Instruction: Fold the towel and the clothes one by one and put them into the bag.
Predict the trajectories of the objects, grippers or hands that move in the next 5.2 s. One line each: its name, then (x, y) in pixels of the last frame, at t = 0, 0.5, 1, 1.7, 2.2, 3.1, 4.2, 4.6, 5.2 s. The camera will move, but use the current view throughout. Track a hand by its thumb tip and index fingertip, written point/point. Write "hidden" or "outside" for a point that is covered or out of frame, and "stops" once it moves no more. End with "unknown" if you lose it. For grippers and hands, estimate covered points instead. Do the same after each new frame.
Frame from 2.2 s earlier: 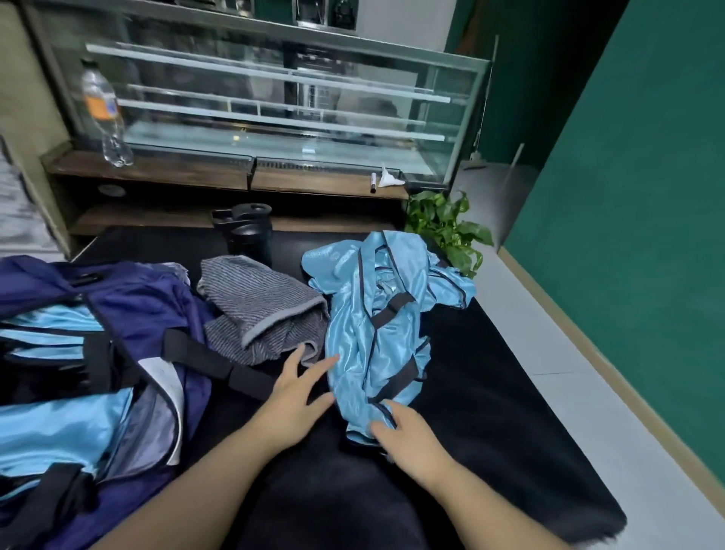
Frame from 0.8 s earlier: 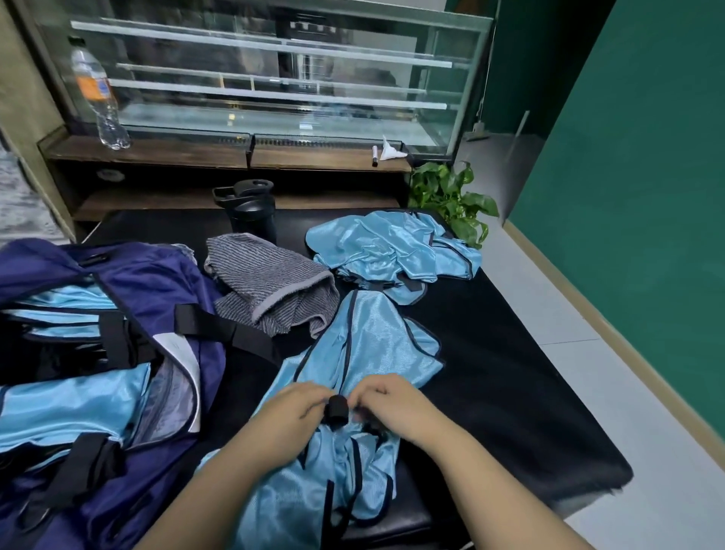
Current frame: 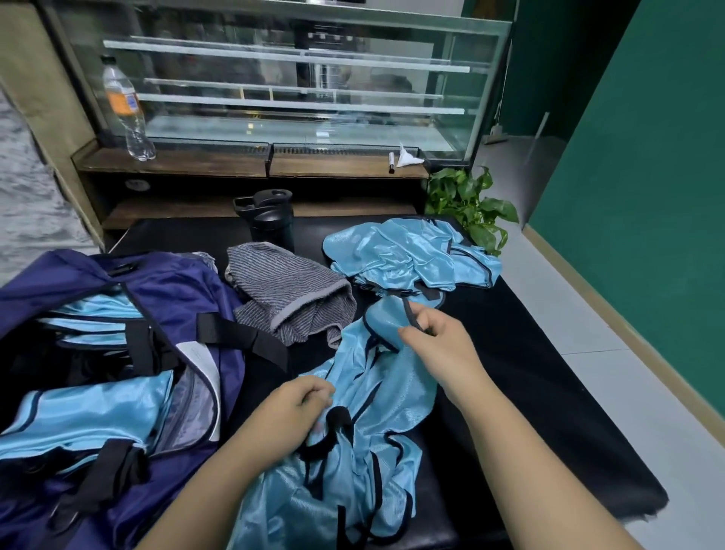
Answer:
light blue sports vest with black trim: (351, 425) (350, 422) (340, 391) (339, 415) (337, 419) (336, 436) (341, 448) (339, 448) (335, 445)
left hand: (330, 389)/(339, 396) (343, 311)/(341, 297) (309, 322)/(308, 257) (318, 336)/(326, 278) (314, 321)/(319, 283) (286, 308)/(291, 323) (337, 335)/(343, 341) (320, 345)/(327, 340) (326, 393)/(323, 392)
right hand: (401, 335)/(431, 341) (370, 337)/(363, 356) (365, 305)/(388, 216) (385, 328)/(391, 262) (369, 320)/(362, 287) (399, 331)/(393, 338) (354, 352)/(356, 357) (358, 332)/(347, 333) (359, 323)/(373, 346)

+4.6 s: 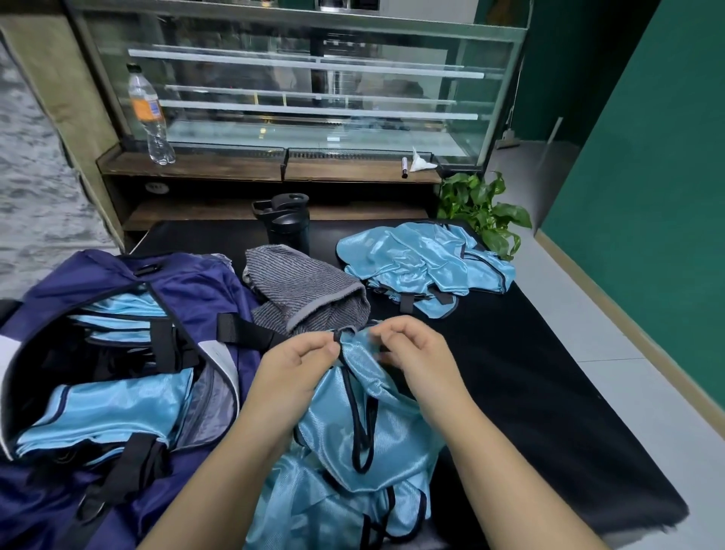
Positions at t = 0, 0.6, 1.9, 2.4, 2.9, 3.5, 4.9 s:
light blue sports vest with black trim: (357, 448) (354, 445) (345, 446) (346, 437) (333, 450) (334, 445) (344, 453)
left hand: (339, 346)/(346, 341) (348, 393)/(345, 392) (336, 337)/(346, 346) (309, 322)/(325, 329) (304, 315)/(310, 297) (340, 379)/(359, 362) (346, 348)/(337, 353)
right hand: (376, 334)/(365, 335) (377, 325)/(390, 348) (385, 337)/(398, 339) (419, 323)/(389, 325) (313, 361)/(310, 359) (349, 333)/(352, 335) (340, 367)/(347, 350)

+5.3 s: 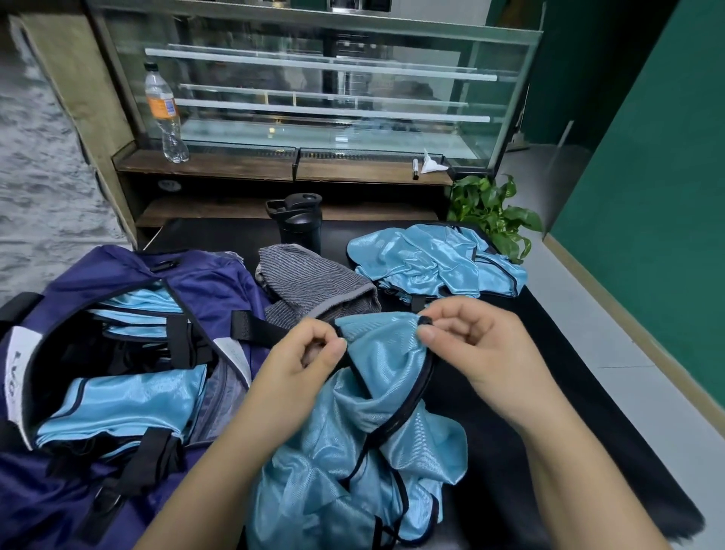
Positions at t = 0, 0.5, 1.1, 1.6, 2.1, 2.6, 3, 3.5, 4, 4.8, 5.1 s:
light blue sports vest with black trim: (362, 437) (371, 439) (381, 411) (395, 279) (456, 59) (398, 83) (362, 112) (407, 152) (403, 145) (397, 456) (415, 529)
left hand: (347, 338)/(344, 352) (380, 364)/(381, 359) (366, 286)/(362, 291) (390, 50)/(387, 48) outside outside outside (398, 46)/(321, 46) outside unknown
right hand: (411, 335)/(415, 324) (423, 332)/(429, 324) (437, 304)/(440, 283) (493, 64)/(474, 24) outside outside outside outside outside unknown

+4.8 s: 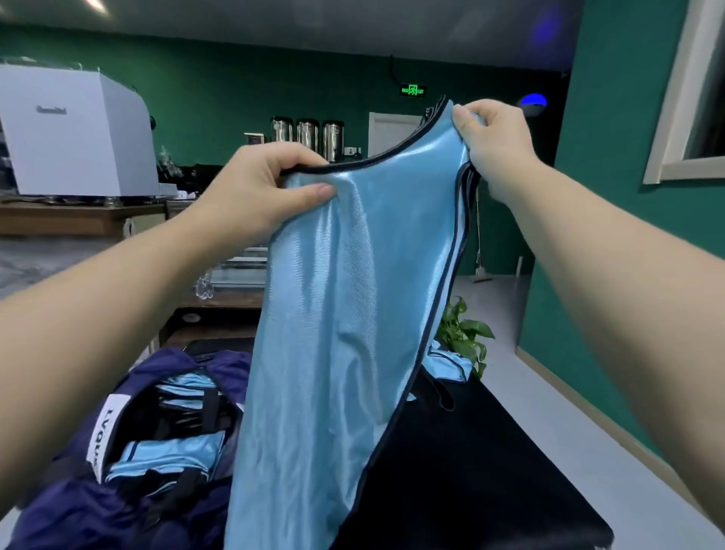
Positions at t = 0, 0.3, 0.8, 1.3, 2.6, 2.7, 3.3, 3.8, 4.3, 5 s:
light blue sports vest with black trim: (334, 363) (359, 457) (361, 451) (356, 448) (345, 497) (345, 498) (362, 498) (385, 489) (394, 482) (388, 483)
left hand: (339, 188)/(340, 176) (320, 333)/(324, 309) (331, 361)/(333, 348) (313, 388)/(317, 385) (320, 418)/(330, 411) (321, 418)/(330, 411) (341, 410)/(327, 411) (348, 400)/(348, 402) (366, 418)/(362, 403) (445, 519)/(434, 520)
right hand: (454, 105)/(447, 120) (421, 221)/(421, 235) (402, 278)/(408, 290) (391, 322)/(397, 332) (381, 422)/(396, 426) (382, 432)/(394, 428) (409, 430)/(415, 429) (429, 417)/(427, 409) (425, 418)/(423, 414) (473, 507)/(463, 493)

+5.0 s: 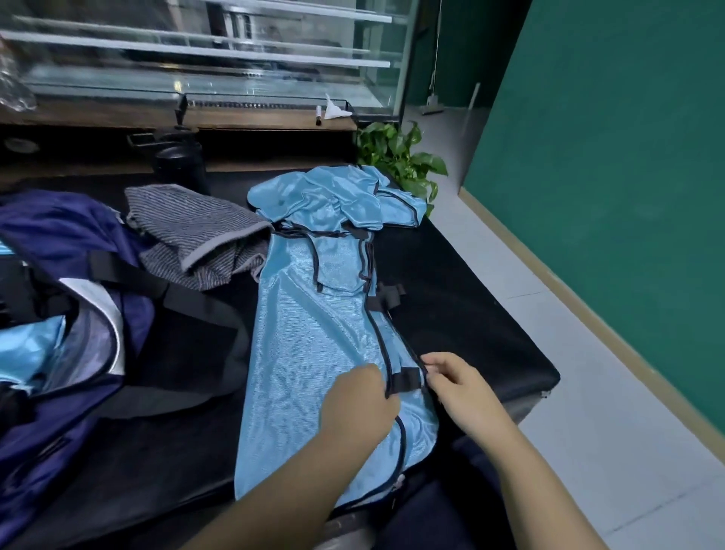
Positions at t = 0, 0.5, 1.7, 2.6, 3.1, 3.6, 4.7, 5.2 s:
light blue sports vest with black trim: (323, 357) (338, 393) (327, 372) (334, 381) (328, 388) (334, 398) (323, 399) (329, 390)
left hand: (392, 389)/(379, 393) (352, 352)/(347, 361) (378, 374)/(368, 376) (347, 377)/(360, 357) (394, 417)/(374, 364) (397, 426)/(388, 392) (384, 453)/(382, 441) (361, 394)/(345, 346)
right hand: (425, 373)/(415, 359) (415, 385)/(406, 381) (437, 414)/(406, 405) (418, 335)/(422, 345) (400, 408)/(415, 418) (409, 458)/(432, 457) (406, 479)/(395, 483) (370, 370)/(390, 383)

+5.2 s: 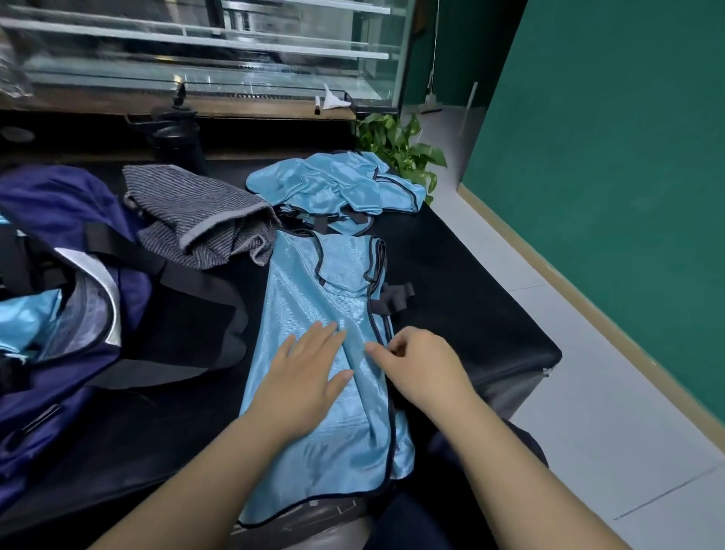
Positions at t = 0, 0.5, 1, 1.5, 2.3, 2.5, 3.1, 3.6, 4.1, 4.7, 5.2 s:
light blue sports vest with black trim: (328, 363) (331, 351) (339, 340) (338, 339) (328, 335) (326, 331) (330, 315) (333, 368) (342, 373) (344, 367) (345, 367)
left hand: (361, 364)/(345, 321) (339, 307)/(340, 317) (340, 312)/(351, 285) (337, 310)/(351, 284) (289, 243)/(296, 220) (304, 243)/(289, 233) (277, 195)/(279, 191) (261, 351)/(284, 339) (361, 355)/(375, 299) (372, 341)/(387, 308) (374, 341)/(385, 305)
right hand: (370, 342)/(390, 357) (379, 287)/(391, 278) (399, 267)/(405, 271) (377, 252)/(393, 252) (361, 235)/(379, 225) (364, 246)/(378, 228) (372, 221)/(393, 215) (402, 327)/(390, 316) (400, 304)/(403, 276) (417, 285)/(412, 281) (426, 338)/(441, 349)

